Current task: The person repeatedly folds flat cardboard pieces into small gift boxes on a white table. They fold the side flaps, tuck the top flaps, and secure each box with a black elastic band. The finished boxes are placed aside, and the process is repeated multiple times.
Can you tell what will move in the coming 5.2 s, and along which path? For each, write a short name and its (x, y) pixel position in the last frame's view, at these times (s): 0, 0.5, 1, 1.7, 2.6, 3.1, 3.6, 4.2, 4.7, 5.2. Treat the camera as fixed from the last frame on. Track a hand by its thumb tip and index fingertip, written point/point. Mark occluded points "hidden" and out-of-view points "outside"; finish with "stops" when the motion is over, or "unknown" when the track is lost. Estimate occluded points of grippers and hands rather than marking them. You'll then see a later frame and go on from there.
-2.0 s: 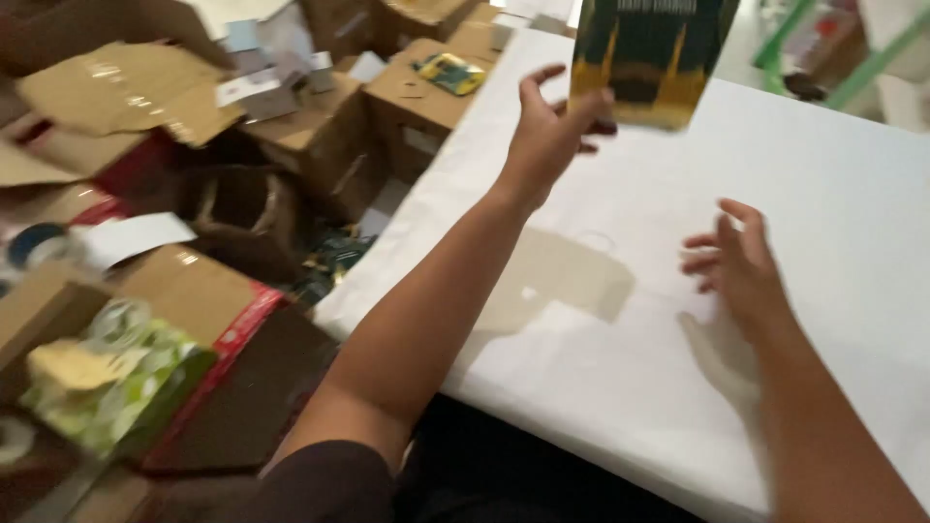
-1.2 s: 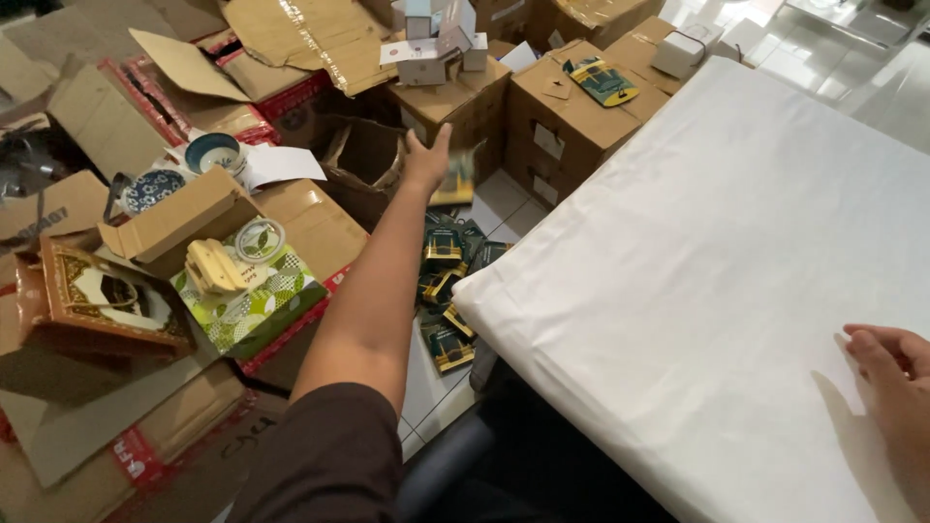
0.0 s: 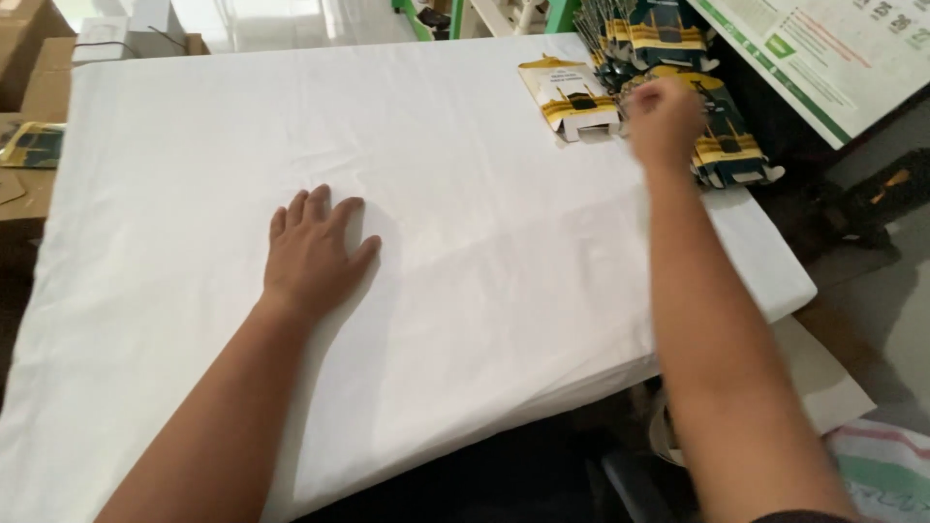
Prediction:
green and yellow gift box: (718, 128) (698, 97) (707, 43) (289, 180) (323, 229) (318, 173) (314, 189) (313, 190) (303, 194) (316, 196)
left hand: (371, 241)/(359, 206) (354, 243)/(338, 205) (357, 245)/(337, 203) (233, 181)/(253, 172) (255, 169)/(247, 142) (304, 195)/(285, 166) (352, 234)/(254, 135) (362, 223)/(278, 140) (356, 211)/(303, 174) (356, 218)/(308, 173)
right hand: (635, 96)/(636, 97) (695, 112)/(711, 108) (713, 103)/(732, 56) (354, 185)/(338, 173) (347, 192)/(359, 175) (362, 193)/(353, 168) (346, 227)/(347, 155) (348, 207)/(328, 159) (350, 183)/(410, 91) (363, 180)/(346, 135)

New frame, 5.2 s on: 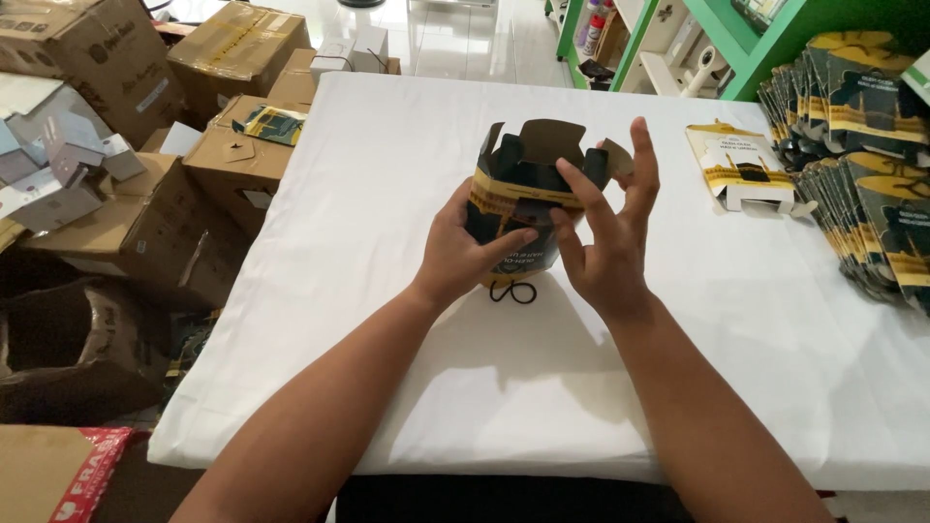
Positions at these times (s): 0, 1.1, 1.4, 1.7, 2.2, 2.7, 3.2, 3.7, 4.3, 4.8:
green and yellow gift box: (526, 208) (526, 217) (526, 221) (529, 222) (529, 222) (528, 225) (543, 219) (535, 215) stops
left hand: (537, 236)/(508, 188) (505, 204)/(521, 185) (502, 201)/(519, 198) (499, 202)/(511, 199) (493, 197)/(507, 201) (502, 197)/(521, 171) (533, 237)/(535, 211) (531, 237)/(526, 217) (527, 234)/(529, 226) (524, 232)/(526, 227)
right hand: (556, 205)/(559, 165) (549, 218)/(543, 173) (550, 213)/(533, 191) (560, 209)/(556, 189) (557, 207)/(570, 195) (561, 239)/(595, 187) (530, 232)/(554, 196) (541, 232)/(545, 201) (550, 234)/(535, 223) (547, 233)/(552, 225)

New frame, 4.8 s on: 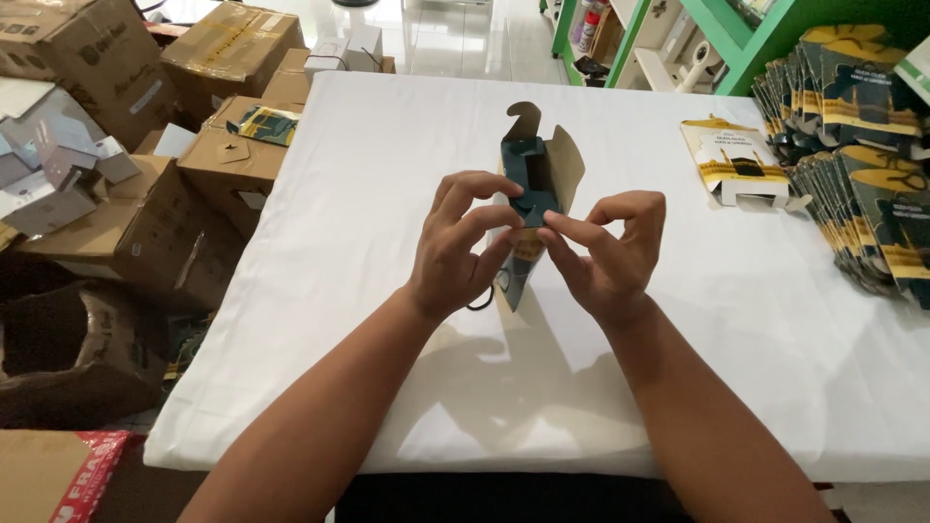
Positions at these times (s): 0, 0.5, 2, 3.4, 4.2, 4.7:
green and yellow gift box: (529, 209) (530, 209) (543, 217) (532, 193) (546, 207) (549, 208)
left hand: (519, 229)/(522, 224) (482, 196)/(450, 122) (531, 241)/(541, 197) (521, 226)/(501, 192) (516, 229)/(516, 195) (521, 230)/(522, 196)
right hand: (543, 229)/(548, 222) (569, 202)/(593, 185) (563, 222)/(562, 212) (560, 240)/(551, 212) (542, 210)/(547, 205) (552, 206)/(555, 213)

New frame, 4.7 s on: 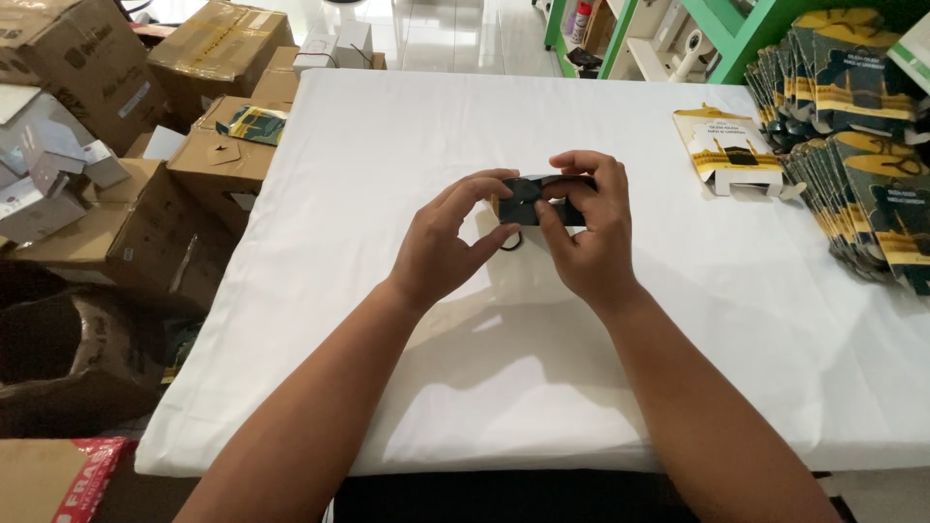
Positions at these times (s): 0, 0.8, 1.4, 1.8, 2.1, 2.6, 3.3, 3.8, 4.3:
green and yellow gift box: (538, 203) (537, 201) (521, 189) (530, 193) (534, 196) (523, 185) (495, 195) stops
left hand: (510, 226)/(510, 192) (511, 225)/(511, 192) (485, 213)/(502, 154) (487, 218)/(512, 161) (490, 222)/(522, 169) (486, 214)/(504, 153) (506, 213)/(496, 201) (502, 205)/(488, 215) (518, 218)/(493, 187)
right hand: (540, 201)/(544, 208) (540, 201)/(548, 220) (554, 191)/(543, 165) (557, 184)/(571, 175) (561, 180)/(577, 178) (550, 188)/(561, 174) (526, 218)/(524, 189) (523, 219)/(516, 193) (525, 216)/(516, 184)

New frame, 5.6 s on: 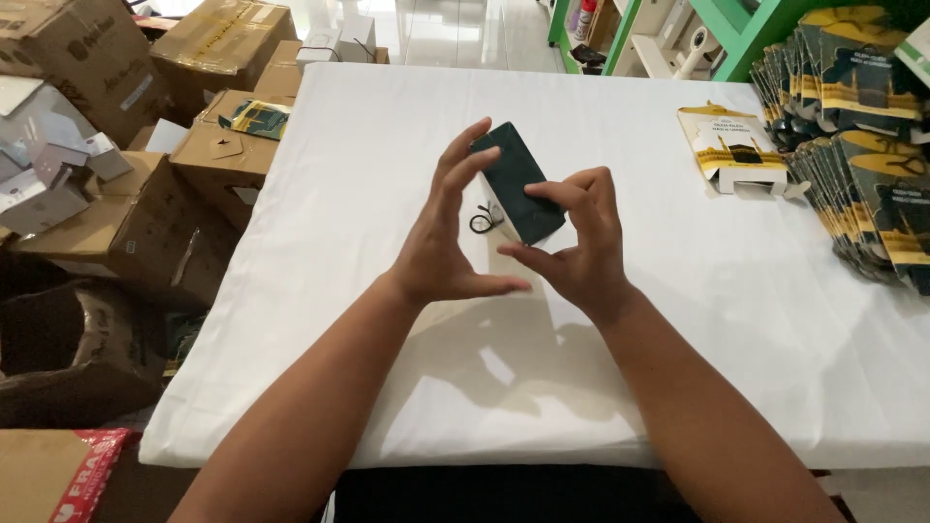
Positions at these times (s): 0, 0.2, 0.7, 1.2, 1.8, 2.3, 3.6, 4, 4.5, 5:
green and yellow gift box: (516, 185) (518, 195) (532, 220) (548, 235) (523, 200) (534, 205) (534, 210) (518, 190) (522, 180) (518, 180)
left hand: (539, 284)/(496, 146) (541, 257)/(509, 170) (537, 282)/(525, 228) (535, 294)/(542, 242) (523, 256)/(515, 210) (523, 260)/(522, 223) (525, 261)/(528, 225) (546, 252)/(509, 193) (490, 205)/(481, 145) (488, 200)/(490, 166)
right hand: (502, 240)/(530, 183) (546, 278)/(528, 194) (556, 226)/(549, 152) (588, 190)/(577, 182) (552, 213)/(552, 151) (536, 207)/(563, 183) (544, 201)/(541, 188) (496, 258)/(572, 144) (542, 208)/(597, 136) (542, 208)/(561, 176)

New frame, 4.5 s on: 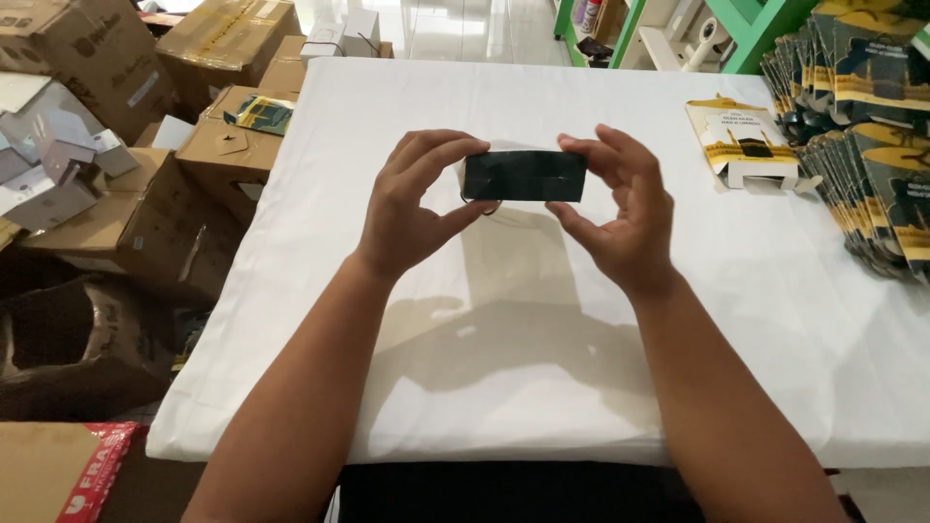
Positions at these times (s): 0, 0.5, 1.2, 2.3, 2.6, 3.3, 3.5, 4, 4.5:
green and yellow gift box: (523, 174) (519, 174) (516, 178) (531, 144) (549, 150) (521, 194) (515, 194) stops
left hand: (491, 200)/(482, 139) (489, 195)/(490, 160) (487, 196)/(489, 167) (488, 187)/(445, 120) (509, 220)/(472, 170) (532, 250)/(481, 152) (529, 248)/(479, 158) (524, 250)/(474, 159) (521, 247)/(471, 160)
right hand: (544, 202)/(600, 129) (544, 202)/(562, 170) (546, 208)/(559, 175) (509, 231)/(517, 236) (582, 156)/(575, 147) (574, 218)/(599, 109) (532, 199)/(522, 190) (528, 186)/(532, 190) unknown

